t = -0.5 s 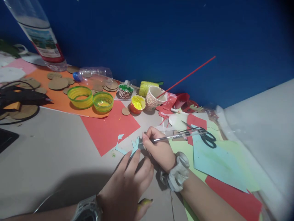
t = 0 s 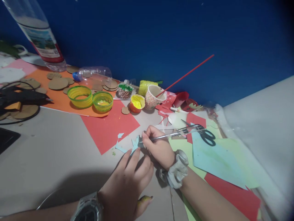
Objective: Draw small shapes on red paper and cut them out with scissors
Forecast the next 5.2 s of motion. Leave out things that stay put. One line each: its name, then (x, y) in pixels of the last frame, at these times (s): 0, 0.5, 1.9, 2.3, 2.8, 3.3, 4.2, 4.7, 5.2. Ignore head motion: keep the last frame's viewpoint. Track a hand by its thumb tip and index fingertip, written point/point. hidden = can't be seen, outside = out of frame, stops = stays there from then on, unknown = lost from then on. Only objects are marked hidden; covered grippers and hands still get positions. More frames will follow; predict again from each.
clear pen with black cap: (172, 134) (175, 132) (175, 132) (177, 131) (176, 130) (177, 130) (174, 137) stops
left hand: (156, 199)/(152, 163) (154, 196)/(150, 159) (153, 197)/(150, 160) (152, 196)/(148, 160) stops
right hand: (142, 133)/(148, 141) (146, 131)/(152, 138) (147, 131)/(152, 138) (148, 129)/(154, 137) (148, 130)/(154, 137) (149, 130)/(154, 137) (143, 135)/(150, 143) stops

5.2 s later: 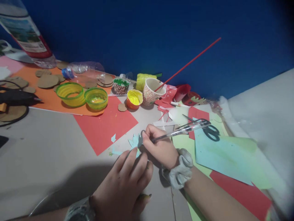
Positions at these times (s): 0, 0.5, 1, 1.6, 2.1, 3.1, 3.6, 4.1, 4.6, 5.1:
clear pen with black cap: (175, 133) (177, 129) (176, 127) (178, 126) (177, 125) (181, 139) (174, 132) (173, 130) (172, 130) (199, 127)
left hand: (152, 195)/(151, 164) (152, 193)/(150, 161) (152, 194)/(149, 162) (152, 194)/(150, 161) (152, 194)/(150, 162) (154, 195)/(153, 164) (155, 194)/(152, 163) (154, 192)/(151, 164) (155, 193)/(151, 164) (155, 212)/(156, 187)
right hand: (143, 133)/(150, 141) (144, 131)/(151, 137) (144, 132)/(151, 138) (147, 129)/(153, 136) (147, 129)/(153, 136) (142, 132)/(148, 139) (139, 134)/(146, 140) (141, 132)/(148, 139) (140, 134)/(147, 140) (159, 119)/(161, 132)

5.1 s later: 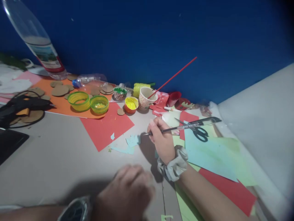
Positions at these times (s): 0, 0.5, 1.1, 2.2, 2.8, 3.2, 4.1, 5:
clear pen with black cap: (181, 127) (164, 140) (156, 135) (215, 103) (182, 119) (198, 99) (185, 123) (185, 123)
light blue paper offcut with thin strip: (127, 150) (127, 150) (127, 150) (127, 150) (127, 150) (127, 150) (129, 149) (133, 153)
right hand: (150, 121)/(152, 131) (135, 134)/(140, 141) (133, 137)/(138, 142) (168, 123)/(178, 130) (179, 127)/(188, 132) (186, 112)/(185, 113) (137, 139)/(138, 135) (166, 180)/(155, 175)

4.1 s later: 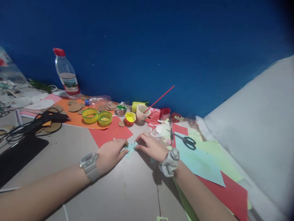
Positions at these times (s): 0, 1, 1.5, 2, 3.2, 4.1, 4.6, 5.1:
light blue zigzag paper cutout: (132, 146) (132, 146) (133, 147) (132, 146) (141, 131) (129, 137) stops
light blue paper offcut with thin strip: (128, 153) (131, 153) (131, 153) (128, 152) (136, 153) (140, 173) stops
left hand: (128, 149)/(126, 148) (130, 142)/(126, 142) (134, 158)/(127, 147) (132, 155)/(126, 149) (133, 150)/(130, 148) (124, 136)/(123, 142) stops
right hand: (135, 146)/(136, 144) (151, 160)/(145, 160) unknown

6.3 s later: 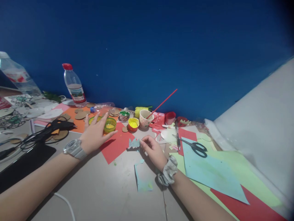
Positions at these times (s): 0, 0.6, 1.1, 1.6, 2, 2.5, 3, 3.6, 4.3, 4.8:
light blue zigzag paper cutout: (134, 144) (134, 143) (134, 144) (133, 144) (137, 140) (140, 136) (138, 137) (135, 142) stops
yellow-green plastic ring: (95, 122) (95, 122) (95, 124) (104, 135) (114, 147) (133, 156) (135, 155) stops
left hand: (116, 130)/(108, 113) (108, 119)/(100, 102) (99, 126)/(97, 110) unknown
right hand: (141, 140)/(142, 144) (140, 140)/(142, 144) (140, 140)/(142, 144) (140, 141)/(142, 145) (143, 138)/(145, 141) (146, 136)/(147, 139) (145, 137)/(146, 140) (142, 140)/(142, 143) (143, 139)/(142, 142) (142, 140)/(139, 146)

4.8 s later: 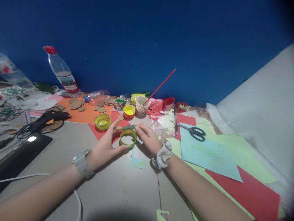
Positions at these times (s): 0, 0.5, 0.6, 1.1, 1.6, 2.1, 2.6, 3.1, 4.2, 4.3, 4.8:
light blue zigzag paper cutout: (129, 128) (127, 128) (127, 128) (126, 127) (126, 126) (126, 126) (126, 125) (125, 125) stops
yellow-green plastic ring: (128, 139) (127, 138) (127, 138) (126, 138) (126, 136) (126, 135) (125, 135) stops
left hand: (129, 144)/(120, 119) (129, 143)/(118, 118) (129, 144)/(117, 118) (128, 143)/(118, 119) (128, 142)/(117, 117) (126, 140)/(115, 118) (126, 140)/(116, 117) (126, 141)/(115, 118) (125, 144)/(115, 119) stops
right hand: (136, 126)/(133, 132) (135, 127)/(132, 134) (135, 127)/(133, 135) (136, 127)/(133, 135) (138, 125)/(135, 135) (138, 126)/(131, 132) (137, 126)/(130, 132) (138, 126)/(130, 127) (142, 124)/(133, 125) (141, 124)/(133, 125) (127, 137)/(137, 117)

